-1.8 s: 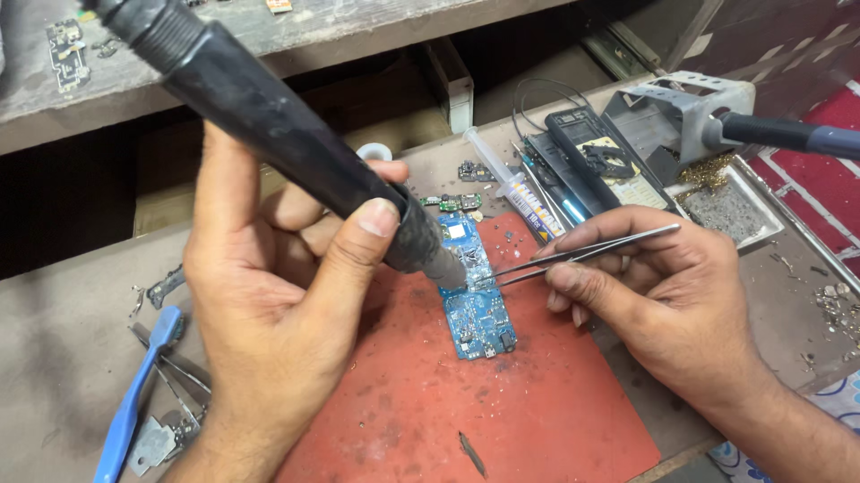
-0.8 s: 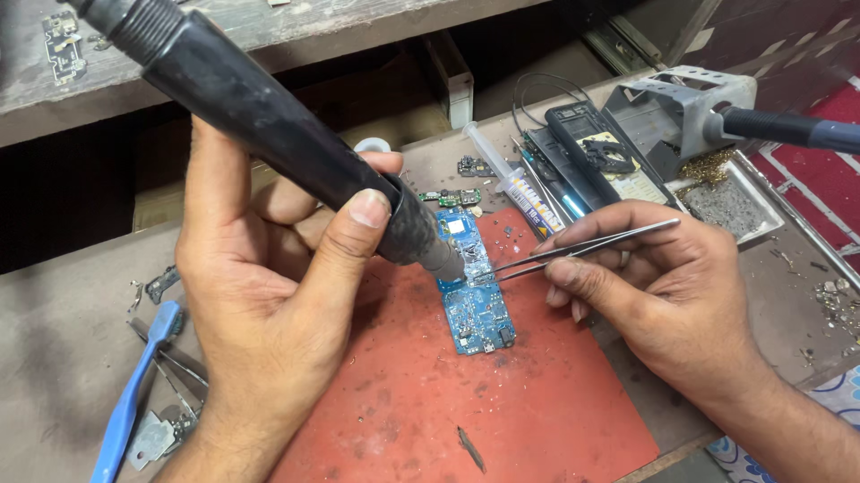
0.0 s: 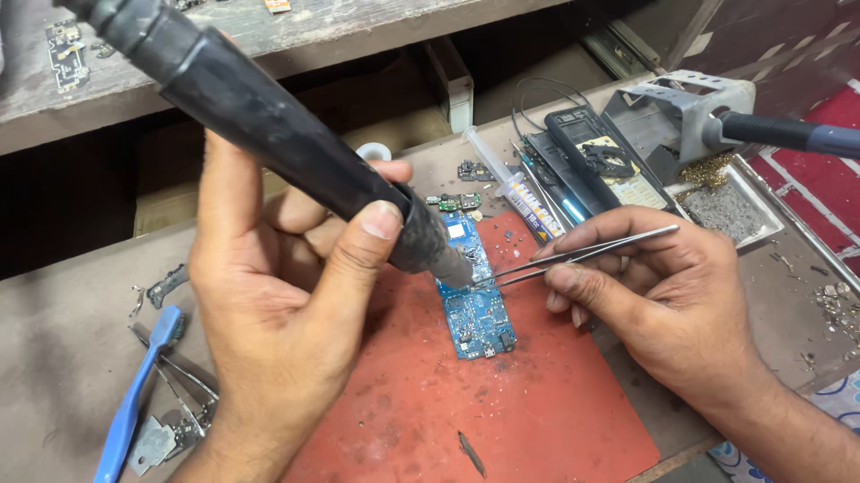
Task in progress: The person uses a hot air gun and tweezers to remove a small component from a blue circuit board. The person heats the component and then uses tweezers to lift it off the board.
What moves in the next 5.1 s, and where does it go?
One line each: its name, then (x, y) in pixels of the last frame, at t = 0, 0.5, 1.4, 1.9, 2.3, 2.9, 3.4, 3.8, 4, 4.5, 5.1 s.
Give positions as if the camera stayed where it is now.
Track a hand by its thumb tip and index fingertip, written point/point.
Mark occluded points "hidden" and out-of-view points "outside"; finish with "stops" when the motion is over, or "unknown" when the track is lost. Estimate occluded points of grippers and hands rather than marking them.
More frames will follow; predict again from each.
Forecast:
black hot air gun: (281, 131) (281, 132) (263, 128) (269, 134) (264, 130) (262, 126) (253, 122) (241, 122) (231, 117) stops
metal tweezers: (574, 254) (574, 255) (589, 246) (602, 225) (605, 226) (582, 246) (583, 245) (585, 245) (586, 242) (591, 236) (584, 217)
left hand: (384, 215)/(245, 82) (385, 206)/(245, 70) (370, 206)/(232, 75) (372, 217)/(230, 86) (370, 213)/(237, 84) (367, 213)/(221, 85) (363, 199)/(211, 67) (355, 194)/(201, 64) (350, 186)/(190, 61) (353, 189)/(186, 62) (354, 192)/(193, 60)
right hand: (562, 274)/(559, 251) (562, 272)/(556, 252) (575, 262)/(571, 238) (580, 238)/(586, 216) (580, 240)/(586, 217) (568, 266)/(568, 237) (567, 266)/(566, 237) (571, 262)/(568, 233) (573, 261)/(572, 231) (578, 256)/(579, 217) (565, 224)/(573, 202)

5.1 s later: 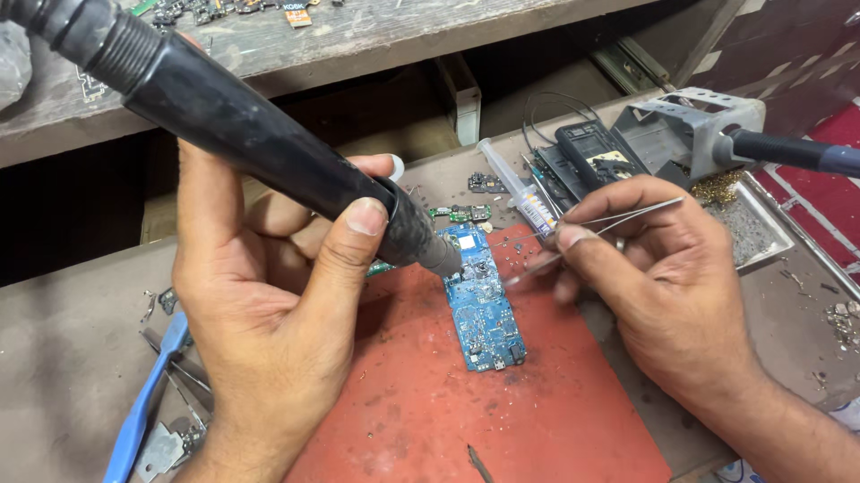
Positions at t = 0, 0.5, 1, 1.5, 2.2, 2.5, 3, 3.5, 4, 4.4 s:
metal tweezers: (591, 232) (598, 212) (587, 223) (584, 227) (574, 231) stops
right hand: (572, 239)/(581, 218) (589, 218)/(589, 192) (586, 227)/(592, 198) (579, 236)/(583, 207) (571, 245)/(566, 221) (569, 251)/(563, 225) (566, 251)/(560, 228) stops

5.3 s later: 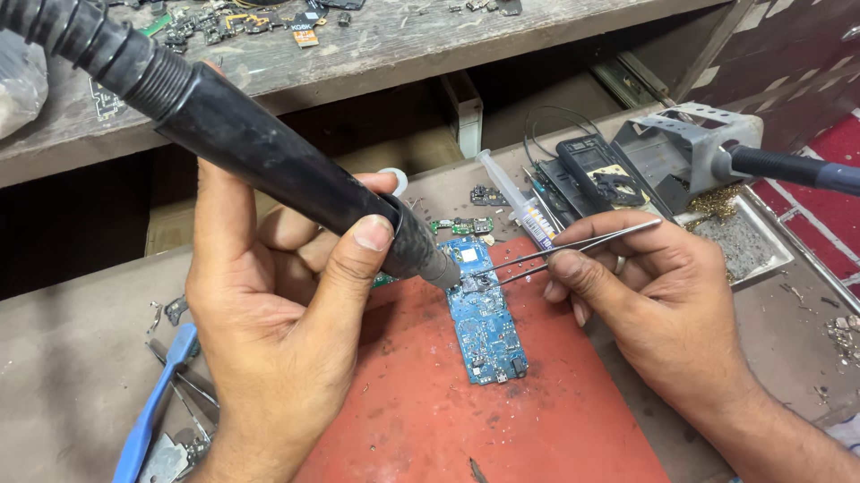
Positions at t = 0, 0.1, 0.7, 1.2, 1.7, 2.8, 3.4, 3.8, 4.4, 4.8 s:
black hot air gun: (271, 156) (271, 156) (266, 155) (280, 159) (282, 161) (285, 162) (286, 164) (290, 165) (290, 168) (271, 155)
left hand: (374, 221)/(237, 98) (374, 222)/(238, 100) (370, 224)/(229, 102) (376, 230)/(245, 109) (382, 233)/(244, 109) (389, 231)/(215, 98) (388, 232)/(219, 102) (392, 229)/(218, 101) (392, 232)/(221, 108) (375, 227)/(219, 101)

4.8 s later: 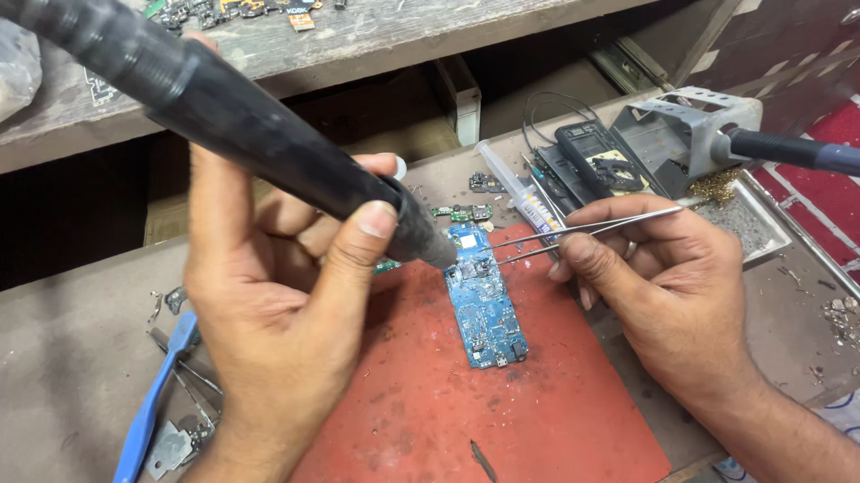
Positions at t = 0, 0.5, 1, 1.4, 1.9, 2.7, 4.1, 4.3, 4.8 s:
black hot air gun: (269, 137) (277, 146) (290, 152) (300, 162) (293, 159) (301, 161) (286, 152) stops
left hand: (375, 211)/(214, 81) (380, 219)/(230, 89) (394, 225)/(227, 90) (401, 235)/(232, 102) (398, 225)/(219, 88) (402, 226)/(231, 93) (388, 226)/(223, 91) (386, 227)/(228, 95) (395, 218)/(223, 86)

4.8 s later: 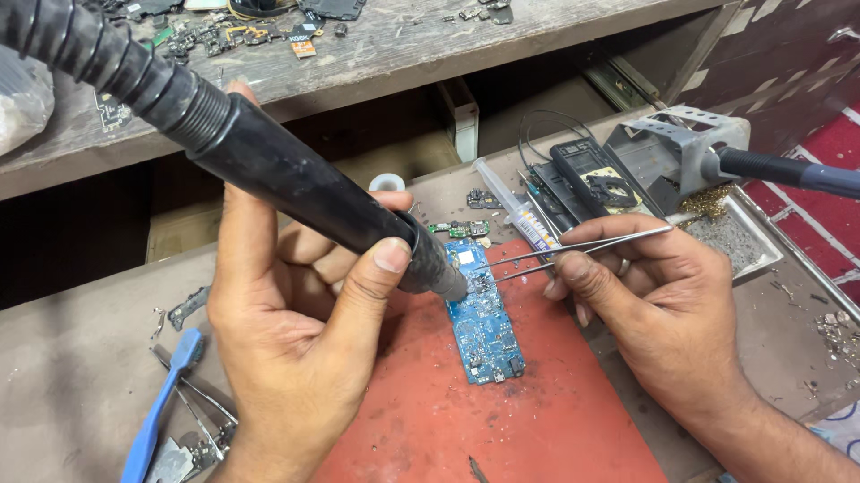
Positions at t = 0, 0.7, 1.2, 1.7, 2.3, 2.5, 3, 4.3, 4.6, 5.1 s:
black hot air gun: (297, 178) (307, 186) (297, 185) (307, 186) (294, 179) (295, 178) (294, 177) (313, 191) stops
left hand: (397, 240)/(234, 115) (406, 246)/(250, 128) (400, 243)/(230, 111) (402, 246)/(244, 131) (390, 246)/(231, 121) (387, 251)/(234, 129) (392, 242)/(237, 121) (409, 258)/(250, 129) (406, 252)/(248, 135) (402, 249)/(242, 132)

